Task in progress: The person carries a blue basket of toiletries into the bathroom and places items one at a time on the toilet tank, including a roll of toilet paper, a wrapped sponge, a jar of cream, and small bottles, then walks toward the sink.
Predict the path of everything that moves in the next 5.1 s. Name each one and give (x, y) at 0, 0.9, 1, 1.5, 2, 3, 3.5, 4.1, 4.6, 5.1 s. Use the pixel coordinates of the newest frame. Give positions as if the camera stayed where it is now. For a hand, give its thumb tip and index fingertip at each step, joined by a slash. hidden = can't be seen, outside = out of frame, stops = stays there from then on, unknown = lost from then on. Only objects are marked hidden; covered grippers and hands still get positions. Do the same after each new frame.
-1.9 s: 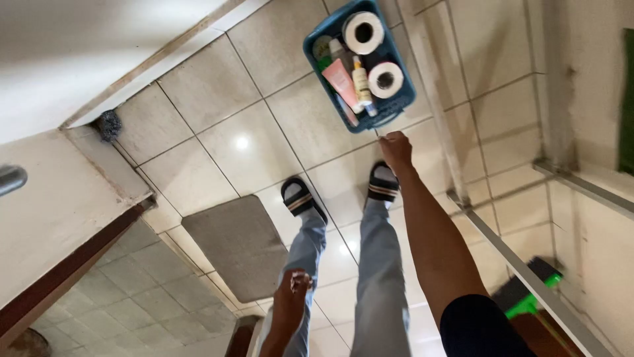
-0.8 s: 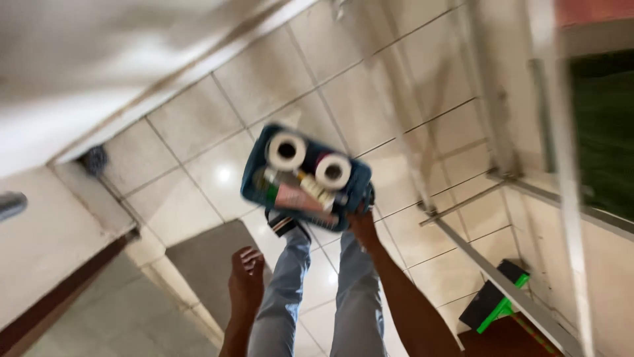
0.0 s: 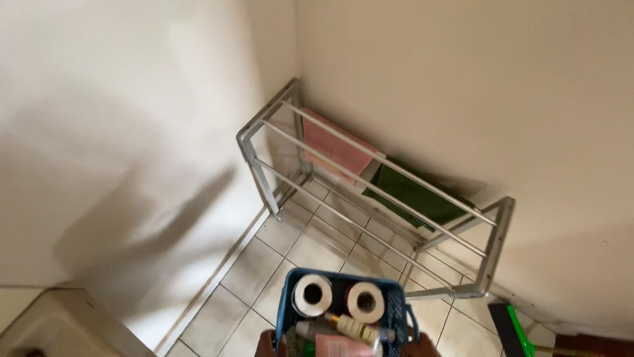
blue plastic basket: (342, 317) (404, 182) (407, 181) (404, 177) stops
toilet paper roll in pink wrapper: (364, 301) (364, 301) (364, 301) (364, 301) (364, 301) (364, 301) (364, 301) (364, 301) (364, 301) (408, 170)
left hand: (282, 333)/(275, 332) (367, 191)/(358, 186) (369, 190)/(360, 188) (372, 188)/(364, 186) (378, 193)/(370, 186) (392, 205)/(373, 205) (388, 208)/(364, 195) (385, 205)/(366, 190) (389, 202)/(362, 185) (391, 192)/(358, 173)
right hand: (406, 353)/(400, 339) (469, 187)/(469, 192) (469, 183)/(466, 182) (466, 175)/(469, 174) (465, 162)/(464, 160) (480, 164)/(495, 148) (384, 192)/(380, 184) (383, 213)/(376, 202) (422, 147)/(427, 131) (415, 157)/(421, 147)

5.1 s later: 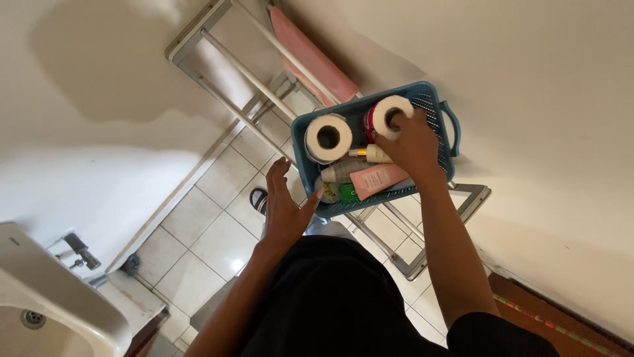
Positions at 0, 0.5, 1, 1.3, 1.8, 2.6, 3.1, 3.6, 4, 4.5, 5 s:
toilet paper roll in pink wrapper: (390, 119) (423, 120) (379, 156) (355, 169) (309, 238) outside outside outside outside outside outside
left hand: (319, 192)/(287, 160) (321, 185)/(292, 159) (342, 198)/(337, 178) (343, 201)/(329, 178) (254, 241)/(283, 234) outside outside outside outside outside outside
right hand: (376, 138)/(391, 122) (434, 132)/(436, 124) (421, 157)/(399, 144) (384, 177)/(373, 166) (317, 285)/(322, 258) outside outside outside outside outside outside

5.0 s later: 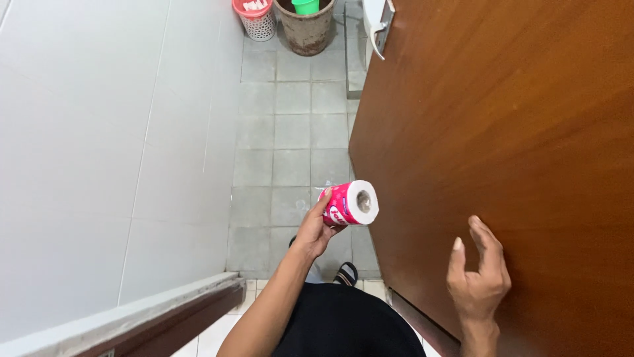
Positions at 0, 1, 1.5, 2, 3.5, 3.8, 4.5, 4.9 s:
toilet paper roll in pink wrapper: (349, 203) (310, 91) (363, 56) (395, 32) outside outside outside outside
brown wooden door: (500, 169) (491, 166) (543, 161) (555, 158) (457, 66) stops
left hand: (326, 193)/(339, 193) (295, 74)/(307, 83) (353, 34)/(360, 47) (388, 10)/(392, 26) outside outside outside outside
right hand: (461, 241)/(474, 224) (433, 22)/(437, 29) (498, 18)/(497, 28) (537, 11)/(537, 19) outside outside outside outside

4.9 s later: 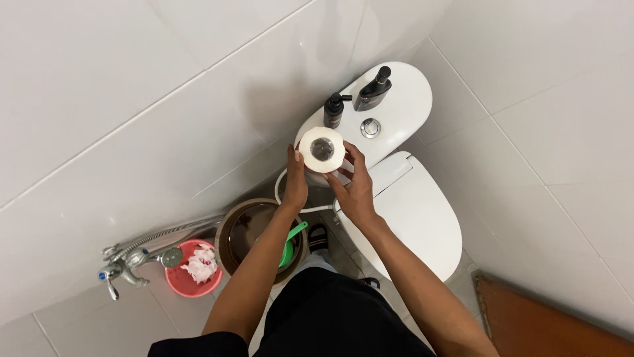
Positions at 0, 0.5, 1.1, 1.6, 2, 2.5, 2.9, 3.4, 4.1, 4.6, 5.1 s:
left hand: (296, 153)/(290, 145) (285, 176)/(294, 168) (416, 271)/(411, 275) outside outside outside outside outside outside outside outside
right hand: (326, 175)/(344, 142) (355, 191)/(380, 162) (431, 333)/(436, 327) outside outside outside outside outside outside outside outside

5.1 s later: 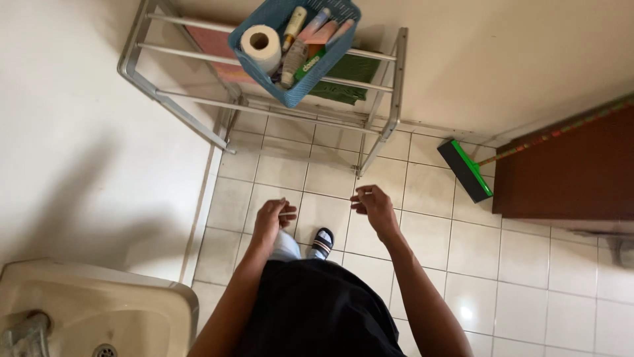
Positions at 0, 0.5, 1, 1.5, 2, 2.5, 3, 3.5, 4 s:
wide pink tube: (321, 34) (321, 34) (321, 34) (321, 34) (321, 34) (321, 34) (321, 34) (321, 34) (319, 20)
green toothpaste box: (309, 64) (309, 64) (309, 64) (309, 64) hidden hidden hidden hidden (321, 11)
left hand: (282, 200)/(287, 204) (240, 93)/(242, 96) (239, 19)/(237, 12) (260, 37)/(251, 21) (261, 42)/(249, 43) (251, 30)/(249, 36) stops
right hand: (361, 190)/(357, 192) (324, 102)/(322, 101) (278, 39)/(275, 24) (277, 68)/(267, 53) (288, 58)/(289, 49) (283, 68)/(276, 39) (291, 48)/(293, 36) (286, 56)/(282, 43) (300, 56)/(288, 54)

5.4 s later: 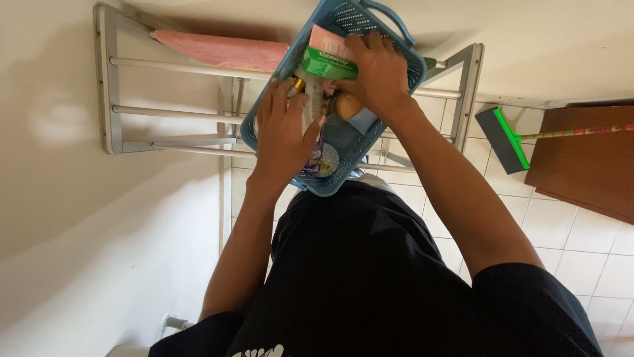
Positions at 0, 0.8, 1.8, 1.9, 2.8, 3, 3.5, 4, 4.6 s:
round orange sponge in clear wrap: (349, 106) (358, 100) (358, 112) (356, 114) (349, 117) (343, 113) (331, 105) (326, 101) (355, 81)
wide pink tube: (332, 45) (338, 56) stops
green toothpaste box: (330, 65) (331, 78) stops
left hand: (321, 119)/(306, 97) (357, 113)/(344, 89) (368, 116)/(349, 124) (367, 126)/(348, 127) (319, 98)/(339, 92) (309, 95)/(329, 95) (297, 84)/(308, 94) (283, 75)/(303, 96) (288, 65)/(291, 80)
right hand: (338, 88)/(349, 43) (383, 106)/(373, 98) (382, 105)/(373, 99) (383, 105)/(374, 96) (367, 80)/(364, 94) (363, 73)/(363, 85) (361, 88)/(357, 96) (353, 80)/(352, 86) (371, 53)/(360, 67)

